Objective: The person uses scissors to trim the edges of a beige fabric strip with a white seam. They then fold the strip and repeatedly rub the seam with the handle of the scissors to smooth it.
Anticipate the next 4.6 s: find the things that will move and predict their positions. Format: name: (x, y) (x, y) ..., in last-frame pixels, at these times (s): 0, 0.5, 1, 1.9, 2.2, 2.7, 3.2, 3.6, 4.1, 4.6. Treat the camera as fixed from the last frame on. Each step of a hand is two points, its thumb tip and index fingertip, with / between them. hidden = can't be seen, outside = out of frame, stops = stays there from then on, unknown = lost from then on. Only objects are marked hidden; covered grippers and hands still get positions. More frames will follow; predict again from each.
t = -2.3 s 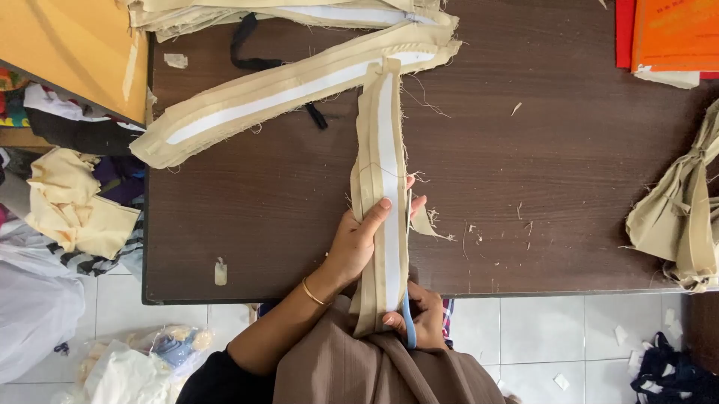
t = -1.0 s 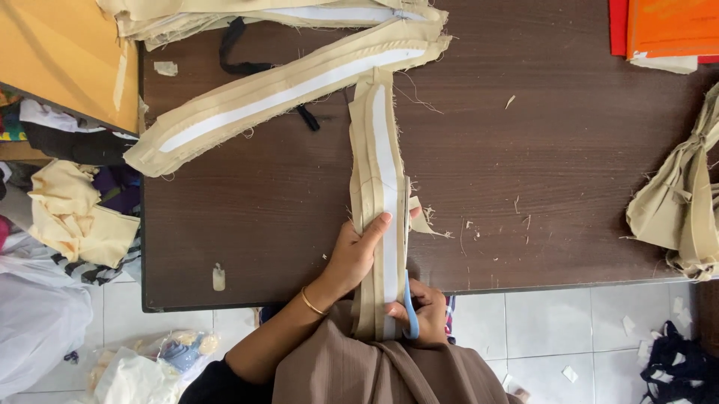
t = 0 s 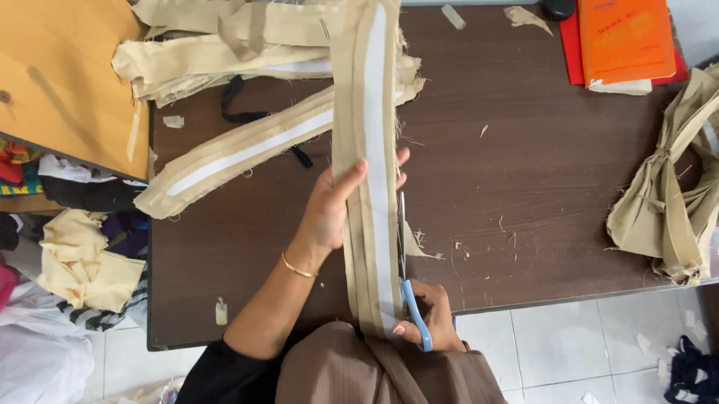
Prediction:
beige fabric strip with white band: (372, 174) (378, 189) (376, 193) (375, 208) (376, 209) (383, 213) (387, 214) (382, 216) (381, 229) (382, 234)
left hand: (367, 162)/(395, 148) (376, 196)/(392, 177) (376, 204)/(399, 183) (375, 225)/(400, 207) (375, 230)/(355, 259) (383, 240)/(395, 246) (378, 238)/(383, 246) (384, 185)/(403, 169) (381, 196)/(392, 182) (381, 200)/(391, 188)
right hand: (393, 326)/(414, 314) (397, 322)/(410, 308) (383, 312)/(415, 314) (387, 327)/(416, 322) (391, 337)/(409, 325) (394, 327)/(417, 318) (386, 310)/(418, 321) (391, 332)/(415, 327) (389, 326)/(422, 316) (381, 316)/(415, 320)

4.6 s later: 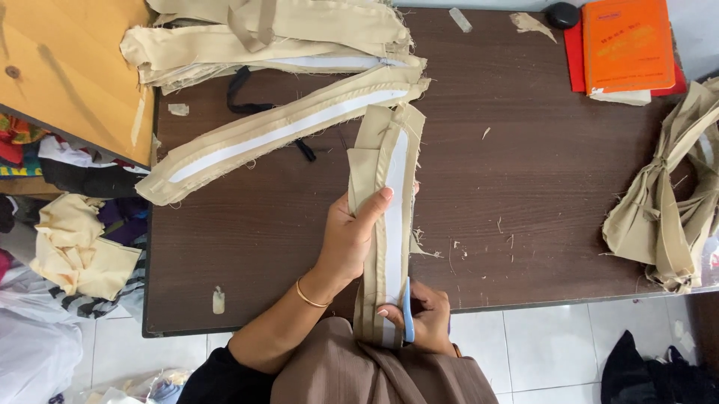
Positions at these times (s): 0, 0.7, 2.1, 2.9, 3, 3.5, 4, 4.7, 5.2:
beige fabric strip with white band: (386, 227) (388, 232) (387, 236) (393, 245) (393, 245) (393, 246) (401, 254) (399, 255) (391, 258)
blue-handled scissors: (408, 276) (413, 280) (408, 277) (416, 272) (415, 272) (414, 274) (428, 270) (432, 272) (443, 282)
left hand: (387, 193)/(396, 182) (389, 205)/(398, 201) (387, 211)/(396, 199) (394, 226)/(405, 215) (394, 226)/(403, 221) (396, 191)/(361, 224) (411, 206)/(368, 239) (408, 210)/(376, 242) (403, 215)/(380, 244)
right hand: (380, 310)/(413, 315) (392, 330)/(412, 315) (381, 316)/(410, 313) (393, 316)/(418, 312) (392, 313)/(416, 310) (391, 319)/(421, 314) (411, 327)/(428, 311) (410, 317)/(422, 309) (425, 332)/(439, 321)

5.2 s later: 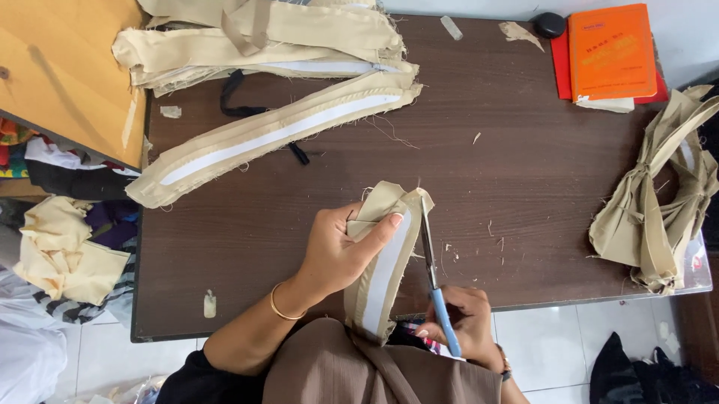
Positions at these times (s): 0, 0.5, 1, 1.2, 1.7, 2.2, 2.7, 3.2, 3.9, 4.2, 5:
beige fabric strip with white band: (384, 260) (378, 266) (384, 275) (383, 276) (377, 278) (376, 283) (381, 296) (382, 295) stops
blue-handled scissors: (435, 285) (457, 297) (451, 293) (453, 293) (464, 293) (475, 296) (476, 300) (473, 299) (477, 299) (479, 296) (482, 292)
left hand: (395, 218)/(373, 247) (396, 229)/(399, 237) (405, 243)/(382, 264) (405, 245)/(383, 266) (400, 247)/(365, 271) (400, 253)/(359, 276) (413, 269)/(358, 280) (414, 269)/(357, 278) (419, 278)/(361, 282) (420, 281)/(363, 281) (416, 276)/(354, 278)
right hand: (417, 334)/(431, 323) (460, 366)/(460, 335) (466, 368)/(457, 334) (463, 363)/(460, 334) (461, 354)/(478, 333) (467, 345)/(493, 334) (476, 366)/(499, 339) (464, 345)/(495, 336) (483, 364)/(501, 334) (483, 360)/(507, 331) (489, 350)/(504, 328)

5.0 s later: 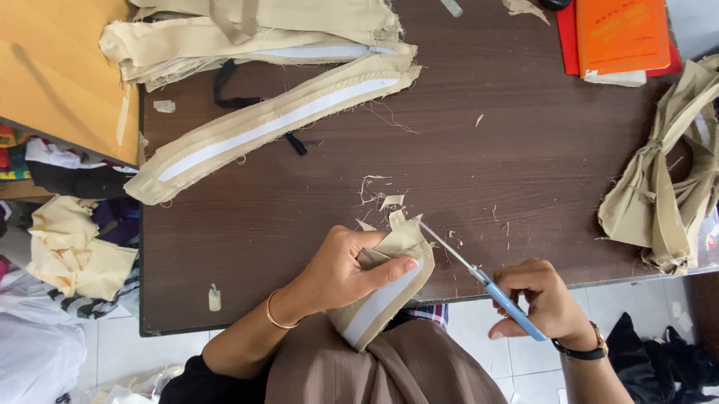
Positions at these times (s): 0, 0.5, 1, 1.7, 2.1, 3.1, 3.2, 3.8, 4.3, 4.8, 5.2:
beige fabric strip with white band: (385, 287) (384, 288) (283, 246) (212, 271) outside (345, 215) (344, 209) (381, 242) (442, 307) (399, 297) (390, 257)
blue-handled scissors: (483, 279) (476, 261) (508, 179) (506, 166) stops
left hand: (413, 267)/(351, 270) (402, 274)/(388, 282) (238, 216)/(269, 189) (151, 258)/(198, 216) outside (349, 129)/(371, 147) (343, 121)/(379, 137) (399, 224)/(414, 172) (431, 322)/(452, 282) (397, 253)/(405, 235) (374, 215)/(397, 200)
right hand: (491, 338)/(507, 316) (473, 314)/(497, 305) (517, 212)/(528, 202) (421, 188)/(428, 150) (225, 334)/(208, 307) (362, 144)/(391, 110) (363, 140)/(390, 112) (411, 180)/(423, 174) (446, 269)/(453, 276) (418, 260)/(418, 260) (411, 210)/(408, 208)

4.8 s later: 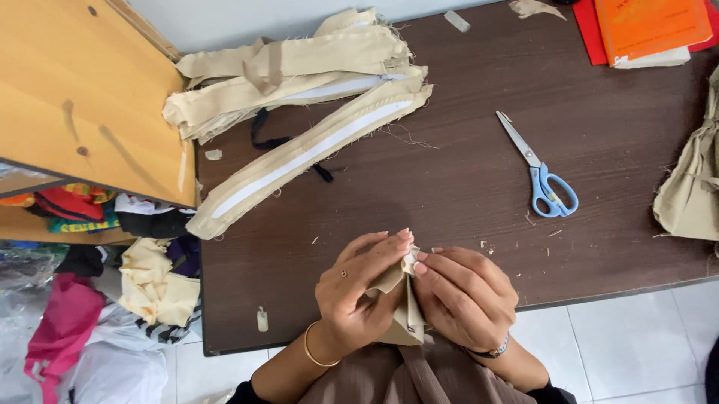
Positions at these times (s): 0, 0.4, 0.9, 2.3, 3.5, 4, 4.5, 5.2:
beige fabric strip with white band: (404, 305) (397, 269) (389, 275) (394, 276) (394, 264) (389, 265) (409, 242) (477, 192)
left hand: (401, 264)/(403, 247) (381, 231)/(398, 215) (370, 229)/(401, 221) (412, 234)/(421, 243) (395, 222)/(385, 247) (395, 218)/(392, 243) (410, 220)/(394, 185) (338, 241)/(323, 212)
right hand: (420, 269)/(420, 269) (412, 223)/(410, 222) (406, 227)/(406, 223) (415, 241)/(448, 216) (420, 213)/(415, 208) (399, 237)/(396, 234) (435, 220)/(434, 228) (580, 163)/(579, 149)

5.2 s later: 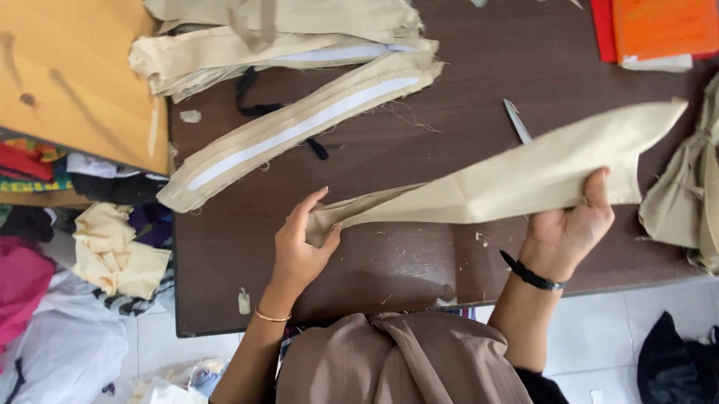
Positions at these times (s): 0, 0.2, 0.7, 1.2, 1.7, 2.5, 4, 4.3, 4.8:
beige fabric strip with white band: (494, 187) (458, 200) (411, 204) (436, 217) (446, 219) (454, 217) (457, 231) (465, 229) (411, 280)
left hand: (338, 226)/(325, 193) (309, 210)/(280, 185) (297, 198)/(303, 190) (337, 212)/(334, 198) (363, 233)/(350, 198) (365, 235)/(360, 206) (364, 240)/(367, 242) (360, 238)/(362, 242) (369, 254)/(364, 262)
right hand: (602, 168)/(601, 152) (566, 188)/(570, 170) (466, 252)/(488, 278) (352, 231)/(347, 213) (369, 241)/(371, 230) (390, 234)/(389, 225) (384, 238)/(372, 225) (385, 240)/(380, 234) (393, 224)/(397, 258)

